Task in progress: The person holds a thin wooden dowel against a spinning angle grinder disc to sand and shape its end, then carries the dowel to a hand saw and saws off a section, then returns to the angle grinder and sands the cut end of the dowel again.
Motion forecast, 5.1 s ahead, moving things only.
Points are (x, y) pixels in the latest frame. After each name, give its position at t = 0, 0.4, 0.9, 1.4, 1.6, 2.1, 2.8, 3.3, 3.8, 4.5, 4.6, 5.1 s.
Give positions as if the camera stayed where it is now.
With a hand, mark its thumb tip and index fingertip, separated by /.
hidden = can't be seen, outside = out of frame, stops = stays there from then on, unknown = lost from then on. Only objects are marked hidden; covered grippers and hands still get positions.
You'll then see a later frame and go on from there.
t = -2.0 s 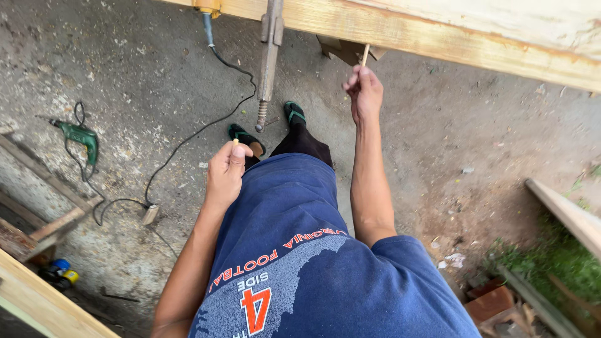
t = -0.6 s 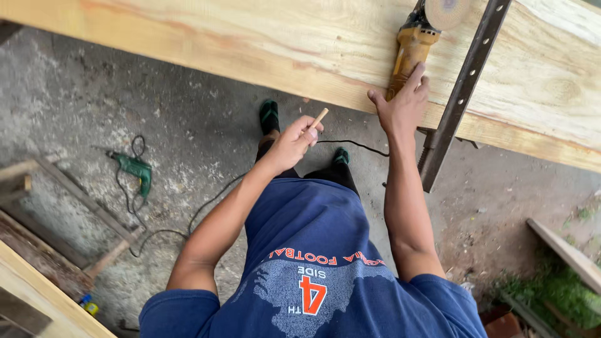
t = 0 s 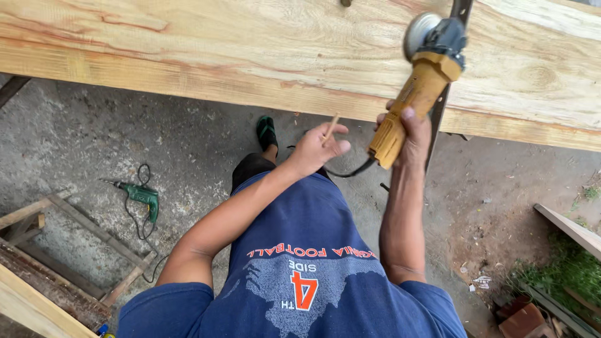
yellow angle grinder: (423, 84) (413, 89) (413, 84) (377, 128) (373, 134) (360, 142) (365, 143) (356, 147) (352, 151) (359, 148) (367, 144) (365, 144)
thin wooden dowel: (330, 131) (352, 150) (316, 140) (297, 123) (300, 122) (302, 123) stops
left hand: (347, 145)/(346, 132) (372, 163)/(366, 154) (324, 144)/(328, 134) (301, 122)/(299, 125) (300, 123)/(300, 124) (302, 126)/(297, 127) stops
right hand: (407, 107)/(401, 94) (401, 109)/(389, 101) (394, 122)/(394, 107) (362, 165)/(369, 147) (359, 170)/(366, 154) (349, 176)/(356, 160) (352, 176)/(361, 163) (346, 180)/(353, 163) (344, 185)/(351, 166) (348, 181)/(356, 162) (353, 177)/(362, 161) (352, 177)/(360, 160)

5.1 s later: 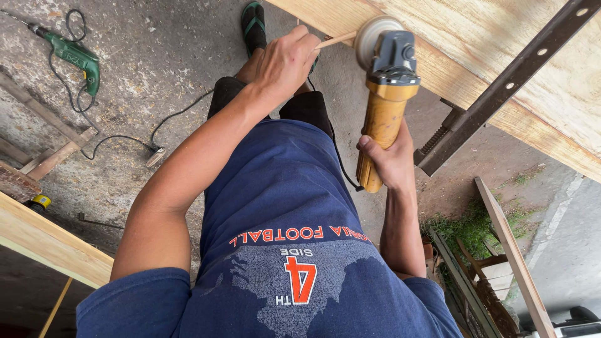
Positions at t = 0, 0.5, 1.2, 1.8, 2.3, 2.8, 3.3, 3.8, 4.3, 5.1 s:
yellow angle grinder: (388, 98) (390, 95) (387, 94) (397, 91) (366, 96) (378, 96) (392, 93) (395, 87) (377, 89) (403, 89)
thin wooden dowel: (325, 44) (326, 40) (323, 37) (323, 33) (320, 35) (323, 35) (322, 31) stops
left hand: (318, 49)/(314, 47) (317, 47)/(310, 47) (314, 43)/(312, 38) (314, 38)/(315, 29) (314, 40)/(314, 33) (313, 42)/(315, 34) (313, 39)/(314, 31) (312, 37)/(313, 36) (314, 37)/(315, 43) (313, 37)/(305, 41)
right hand: (360, 138)/(374, 117) (363, 135)/(378, 115) (359, 134)/(373, 113) (368, 130)/(381, 112) (345, 139)/(362, 112) (352, 140)/(367, 115) (363, 134)/(378, 111) (368, 127)/(382, 105) (353, 131)/(368, 107) (373, 128)/(387, 109)

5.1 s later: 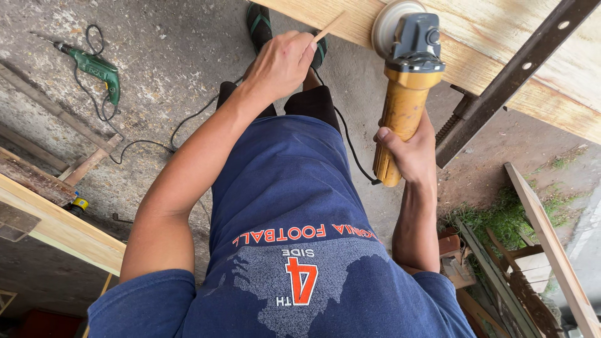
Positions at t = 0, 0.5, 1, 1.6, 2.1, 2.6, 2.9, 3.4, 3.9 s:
yellow angle grinder: (408, 89) (371, 91) (387, 88) (385, 89) (399, 87) (397, 81) (382, 86) (399, 87) (399, 86)
right hand: (378, 131)/(393, 109) (352, 136)/(370, 105) (363, 135)/(379, 105) (361, 136)/(378, 107) (372, 133)/(387, 108) (372, 125)/(388, 99) (361, 133)/(376, 104) (373, 131)/(388, 107) (373, 130)/(388, 106)

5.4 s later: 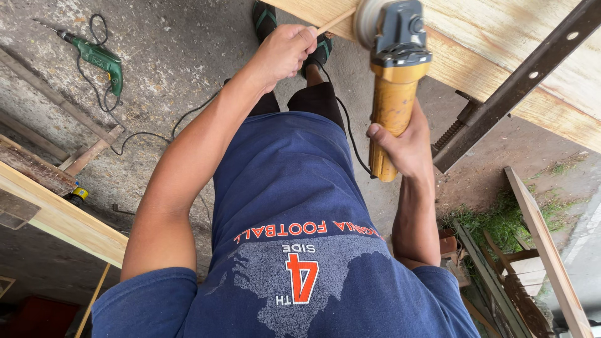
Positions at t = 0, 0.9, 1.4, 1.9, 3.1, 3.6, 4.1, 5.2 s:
yellow angle grinder: (396, 82) (396, 80) (434, 97) (435, 106) (394, 91) (380, 88) (449, 92) (475, 34)
thin wooden dowel: (326, 27) (325, 25) (324, 16) (343, 6) (326, 23) (329, 32) (309, 50) (424, 88)
left hand: (314, 30)/(308, 53) (314, 28)/(309, 49) (315, 22)/(305, 29) outside (316, 30)/(308, 30) (326, 38)/(317, 38) (310, 38)/(333, 44) (391, 125)/(422, 91)
right hand: (368, 127)/(384, 99) (371, 127)/(386, 98) (403, 132)/(413, 116) (403, 138)/(413, 120) (369, 135)/(382, 107) (360, 132)/(375, 99) (417, 125)/(427, 106) (442, 53)/(432, 45)

